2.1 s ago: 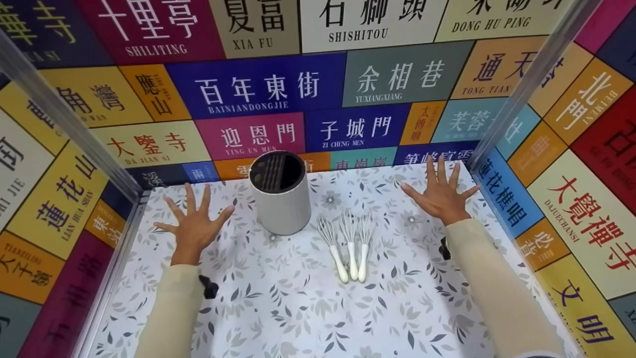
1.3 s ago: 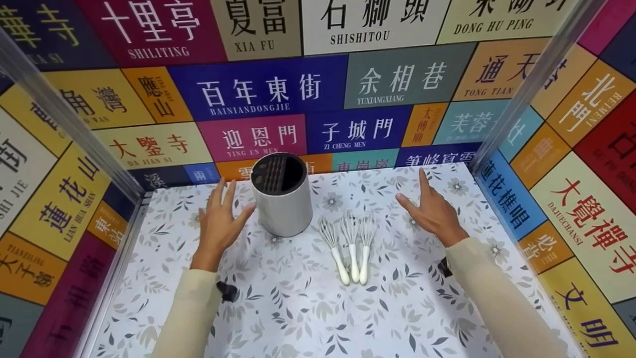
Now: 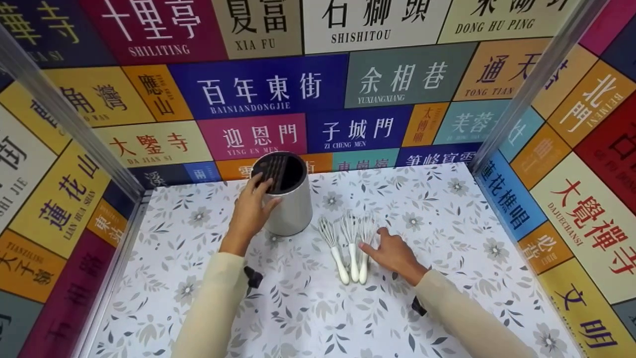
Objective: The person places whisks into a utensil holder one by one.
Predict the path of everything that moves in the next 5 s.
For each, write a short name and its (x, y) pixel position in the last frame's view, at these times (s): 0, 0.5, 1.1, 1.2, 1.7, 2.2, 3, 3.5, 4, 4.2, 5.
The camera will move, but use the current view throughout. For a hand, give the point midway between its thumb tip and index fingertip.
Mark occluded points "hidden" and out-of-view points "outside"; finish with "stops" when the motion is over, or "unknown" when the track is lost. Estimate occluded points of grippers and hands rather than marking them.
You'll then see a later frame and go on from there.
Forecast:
white whisk: (365, 249) (365, 249) (364, 248) (365, 248) (367, 247) (367, 241) (363, 228) (359, 217) (355, 205) (352, 198) (331, 174)
right hand: (375, 233) (371, 240) (369, 246) (370, 246) (373, 244) (373, 236) (368, 224) (364, 212) (358, 200) (355, 194) (336, 171)

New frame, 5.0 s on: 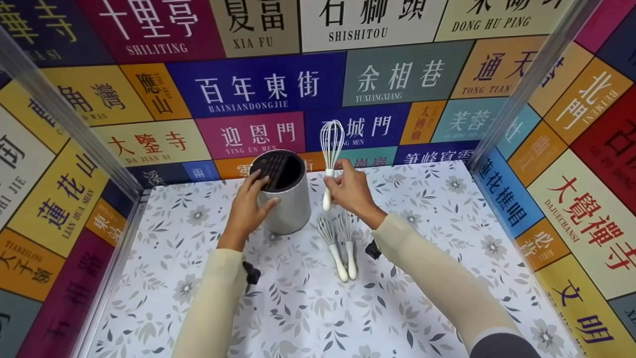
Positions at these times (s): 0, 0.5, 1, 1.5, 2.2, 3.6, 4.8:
white whisk: (329, 172) (318, 159) (309, 144) (302, 135) (297, 138) (298, 150) (292, 164)
right hand: (334, 169) (324, 155) (317, 140) (309, 131) (303, 133) (305, 148) (303, 157)

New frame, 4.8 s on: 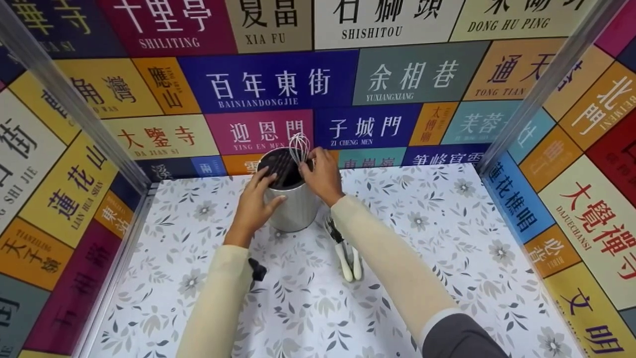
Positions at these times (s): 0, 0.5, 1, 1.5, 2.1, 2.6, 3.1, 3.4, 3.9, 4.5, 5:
right hand: (312, 156) (312, 157) (320, 155) (338, 154) (361, 157) (373, 181) (371, 204) (369, 214) (365, 227) (361, 234) (360, 236)

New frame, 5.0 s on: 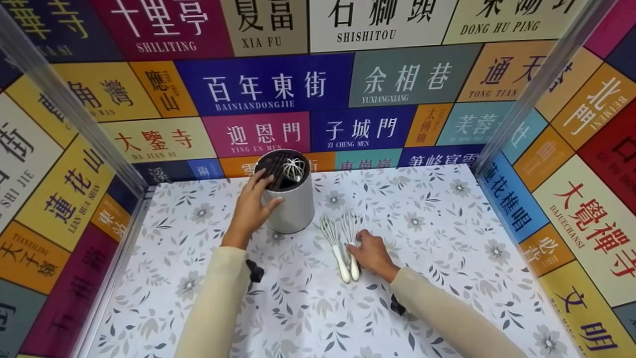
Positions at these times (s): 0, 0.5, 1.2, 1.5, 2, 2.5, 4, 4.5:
white whisk: (352, 246) (353, 245) (352, 240) (351, 235) (348, 229) (344, 218) (328, 170) (327, 155)
right hand: (357, 237) (359, 238) (358, 230) (356, 226) (354, 220) (350, 208) (336, 162) (336, 149)

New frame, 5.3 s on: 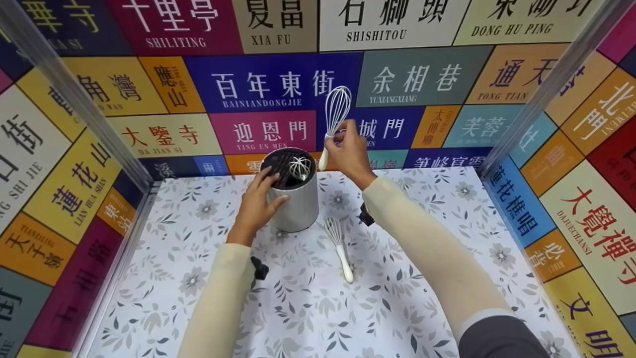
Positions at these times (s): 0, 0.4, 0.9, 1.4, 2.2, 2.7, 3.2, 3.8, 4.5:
white whisk: (330, 135) (319, 132) (312, 141) (312, 151) (301, 152) stops
right hand: (339, 130) (328, 127) (321, 132) (321, 138) (317, 139) (318, 141) (319, 145) (317, 147) (342, 171)

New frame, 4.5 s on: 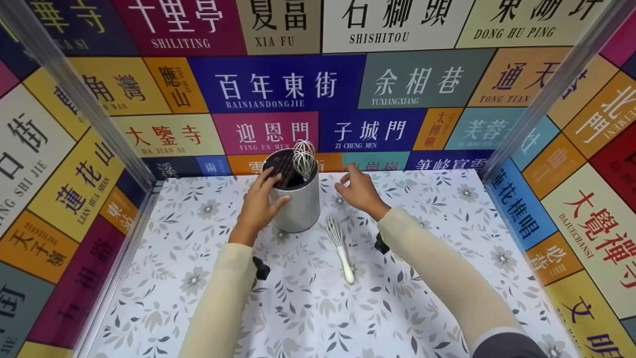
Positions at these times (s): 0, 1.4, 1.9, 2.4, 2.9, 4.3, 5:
white whisk: (341, 250) (341, 250) (341, 247) (334, 217) (323, 187) (291, 160) (294, 167)
right hand: (344, 172) (347, 239) (348, 235) (342, 208) (332, 180) (301, 154) (303, 163)

